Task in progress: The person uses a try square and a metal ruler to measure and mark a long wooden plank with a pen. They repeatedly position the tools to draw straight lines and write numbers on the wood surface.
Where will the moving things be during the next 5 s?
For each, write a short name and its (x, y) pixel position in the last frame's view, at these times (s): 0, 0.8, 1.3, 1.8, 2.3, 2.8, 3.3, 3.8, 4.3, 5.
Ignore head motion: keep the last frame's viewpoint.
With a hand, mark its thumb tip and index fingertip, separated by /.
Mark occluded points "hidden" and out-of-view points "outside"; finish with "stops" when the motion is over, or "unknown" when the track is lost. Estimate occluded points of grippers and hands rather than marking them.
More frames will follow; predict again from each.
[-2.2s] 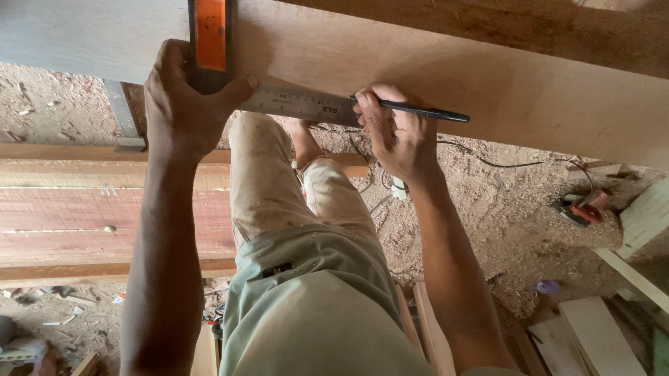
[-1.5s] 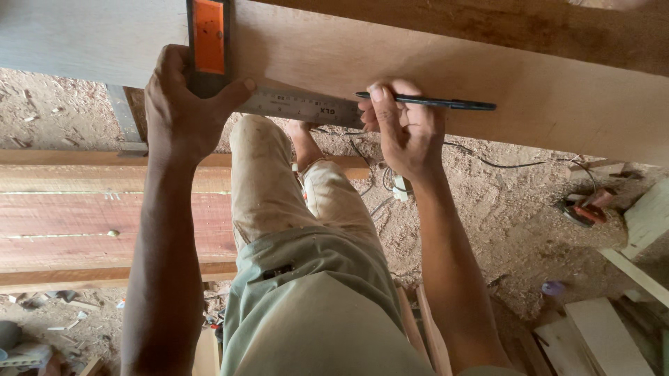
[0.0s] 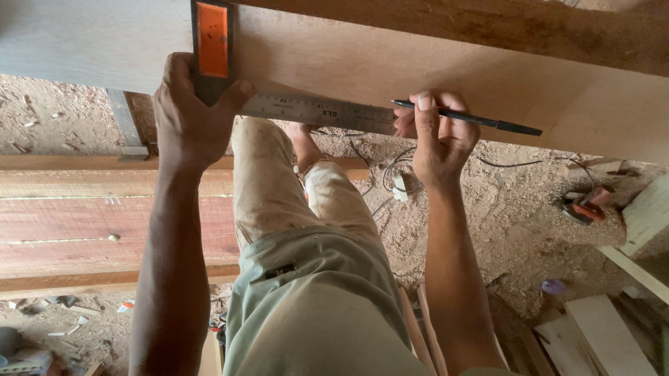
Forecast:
black pen: (467, 117) (466, 117) (434, 118) (421, 108) (421, 109) (433, 107) (426, 108) stops
right hand: (426, 101)/(416, 100) (426, 102)/(416, 101) (389, 106)/(381, 106) (380, 104)/(376, 97) (379, 102)/(374, 96) (387, 99)/(379, 98) (382, 99)/(374, 101) stops

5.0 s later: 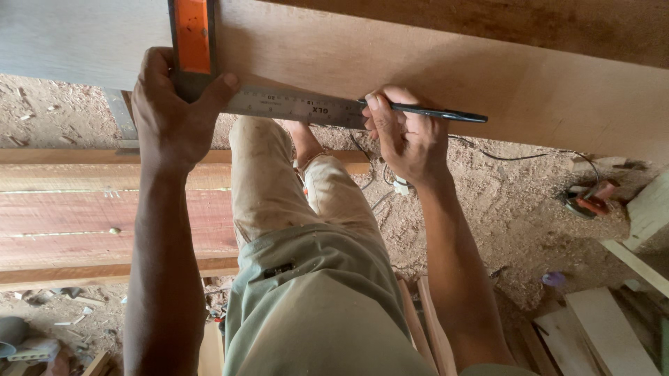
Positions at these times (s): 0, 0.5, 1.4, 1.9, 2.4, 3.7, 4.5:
metal try square with orange handle: (258, 101) (258, 104) (259, 104) (261, 106) (267, 107) (270, 113) (271, 113)
black pen: (422, 110) (423, 118) (422, 120) (421, 125) (444, 186) (428, 184) (431, 184)
left hand: (231, 79)/(194, 67) (232, 83)/(198, 71) (229, 84)/(198, 73) (233, 83)/(199, 71) (237, 87)/(197, 72) (242, 94)/(199, 75) (244, 90)/(203, 71)
right hand: (378, 101)/(373, 96) (378, 104)/(372, 105) (379, 106)/(373, 104) (379, 108)/(374, 105) (434, 146)/(443, 138) (415, 150)/(423, 149) (416, 150)/(424, 150)

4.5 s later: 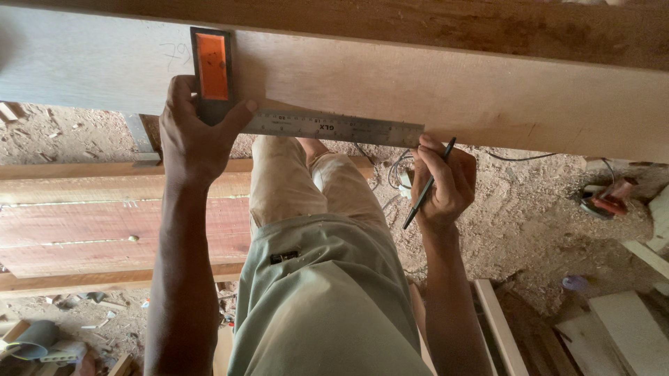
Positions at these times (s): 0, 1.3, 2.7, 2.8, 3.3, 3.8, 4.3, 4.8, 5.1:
metal try square with orange handle: (276, 122) (221, 117) (217, 117) (207, 118) (204, 119) (203, 115) (203, 113) (207, 116) (222, 121)
black pen: (430, 183) (384, 176) (381, 175) (370, 175) (367, 172) (364, 169) (367, 169) (361, 168) (369, 179)
left hand: (250, 103)/(214, 88) (190, 97)/(161, 82) (184, 102)/(155, 87) (173, 100)/(144, 80) (172, 101)/(143, 87) (170, 100)/(143, 84) (168, 98)/(143, 83) (176, 97)/(148, 81) (147, 106)/(165, 116)
right hand: (415, 151)/(421, 151) (364, 149)/(369, 145) (361, 147)/(365, 143) (354, 148)/(355, 144) (349, 143)/(352, 141) (349, 143)/(351, 136) (353, 142)/(352, 138) (348, 147)/(349, 138) (354, 163)/(355, 150)

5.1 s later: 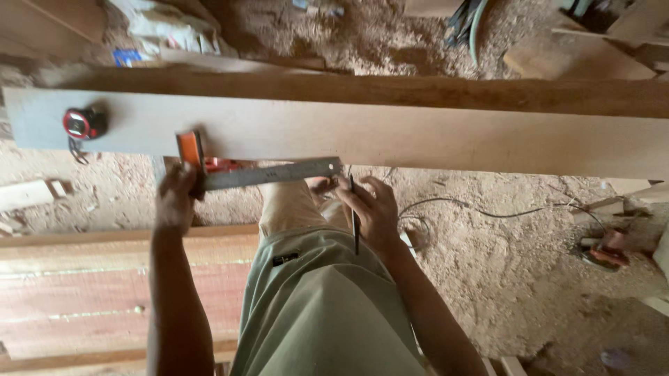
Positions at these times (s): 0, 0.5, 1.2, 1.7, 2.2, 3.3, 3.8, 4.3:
metal try square with orange handle: (240, 178) (247, 192) (220, 180) (239, 181) (275, 190) (280, 140) (266, 182) (290, 200)
black pen: (354, 212) (360, 212) (326, 211) (288, 211) (319, 207) (331, 150) (306, 198) (328, 225)
red and black tape measure: (84, 123) (84, 123) (84, 123) (84, 123) (93, 119) (107, 127) (99, 94) (70, 99)
left hand: (188, 167)/(199, 175) (193, 191)/(201, 191) (171, 169)/(183, 170) (165, 140)/(176, 146) (139, 138)/(73, 102) (149, 142)/(89, 113) (122, 110)/(84, 77) (63, 108)/(44, 87)
right hand: (342, 200)/(341, 189) (349, 193)/(347, 183) (312, 190)/(311, 177) (266, 193)/(278, 182) (298, 195)/(307, 186) (314, 146)/(318, 129) (292, 193)/(304, 177) (323, 209)/(330, 196)

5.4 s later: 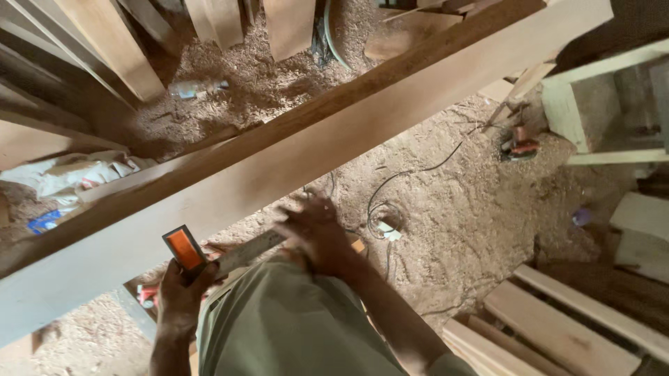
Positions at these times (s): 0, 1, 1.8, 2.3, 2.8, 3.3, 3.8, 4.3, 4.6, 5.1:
metal try square with orange handle: (232, 259) (323, 176) (324, 172) (322, 171) (310, 188) (148, 279) (10, 325) outside outside outside
black pen: (307, 256) (414, 147) (415, 150) (415, 149) (406, 152) (269, 230) (118, 273) (104, 278) (113, 269) (121, 260)
left hand: (212, 268)/(202, 258) (308, 181)/(292, 189) (307, 175)/(291, 185) (305, 174)/(285, 184) (290, 194)/(274, 202) (115, 286)/(108, 286) outside outside outside outside
right hand: (285, 250)/(285, 229) (395, 134)/(390, 134) (394, 137)/(389, 137) (393, 134)/(390, 134) (384, 144)/(381, 145) (240, 224)/(236, 217) (97, 266)/(87, 254) (96, 276)/(75, 264) (92, 263)/(86, 258) (106, 258)/(93, 253)

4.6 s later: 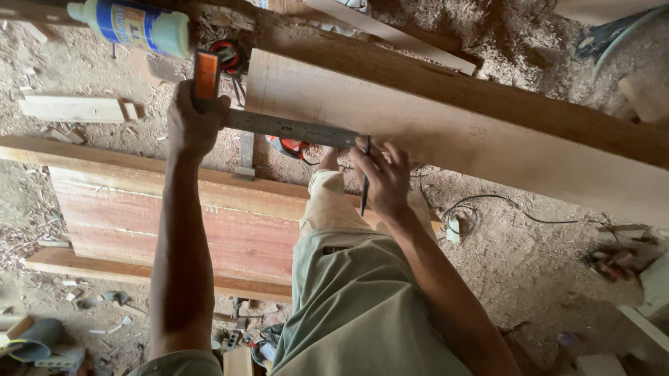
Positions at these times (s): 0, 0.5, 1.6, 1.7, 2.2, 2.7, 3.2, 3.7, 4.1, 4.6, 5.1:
metal try square with orange handle: (256, 123) (267, 122) (269, 123) (269, 123) (269, 124) (266, 126) (268, 125) (266, 126) (251, 90) (299, 55) (284, 56)
black pen: (366, 178) (376, 176) (379, 176) (379, 175) (378, 176) (402, 154) (405, 153) (402, 152) (432, 170) (420, 184) (404, 181)
left hand: (227, 101)/(206, 91) (251, 110)/(214, 88) (254, 107)/(219, 87) (254, 107)/(219, 88) (248, 108)/(215, 86) (245, 109)/(210, 92) (245, 110)/(209, 91) (244, 113)/(210, 96) (217, 111)/(224, 111) (251, 97)/(250, 112) (179, 29)/(160, 19)
right hand: (350, 155)/(355, 150) (359, 157)/(363, 151) (360, 157)/(364, 152) (360, 156)/(364, 152) (358, 157)/(363, 154) (378, 142)/(372, 142) (379, 141)/(372, 139) (378, 141)/(372, 141) (411, 164)/(396, 162) (413, 181)/(404, 173) (403, 188)/(401, 182)

